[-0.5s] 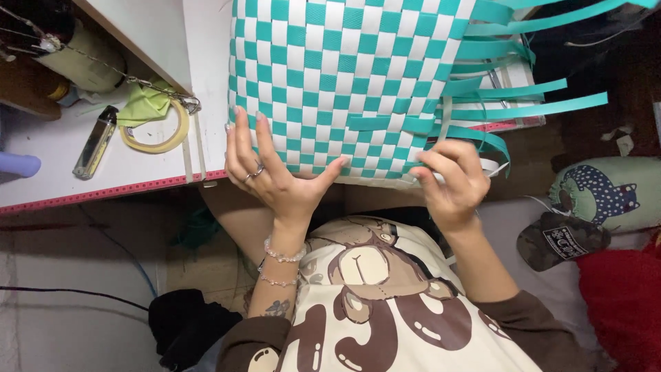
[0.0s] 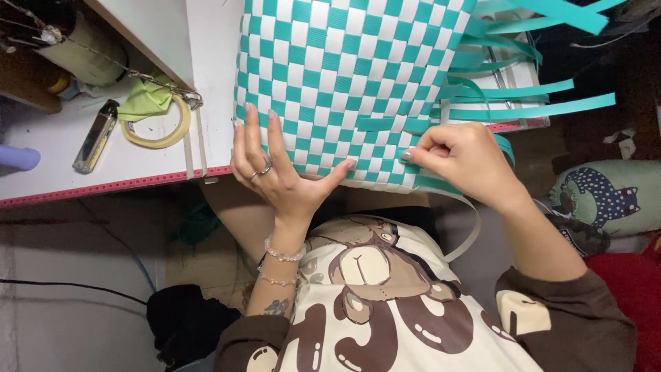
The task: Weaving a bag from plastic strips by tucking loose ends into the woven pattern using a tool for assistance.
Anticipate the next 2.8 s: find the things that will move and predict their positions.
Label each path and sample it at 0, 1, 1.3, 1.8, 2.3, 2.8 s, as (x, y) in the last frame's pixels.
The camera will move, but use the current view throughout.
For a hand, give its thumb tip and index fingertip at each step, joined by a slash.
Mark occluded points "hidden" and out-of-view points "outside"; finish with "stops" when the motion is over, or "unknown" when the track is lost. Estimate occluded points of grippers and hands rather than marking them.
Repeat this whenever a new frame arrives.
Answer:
teal and white woven plastic bag: (349, 80) (346, 90) (345, 91) (353, 83) (347, 66) (356, 72)
left hand: (356, 156)/(274, 114) (356, 169)/(281, 127) (356, 167)/(281, 127) (356, 165)/(289, 127) (375, 229)/(377, 213) (358, 192)/(388, 199)
right hand: (410, 148)/(421, 155) (400, 155)/(412, 162) (404, 155)/(410, 159) (429, 168)/(419, 168) (407, 172)/(396, 175) (392, 192)/(387, 196)

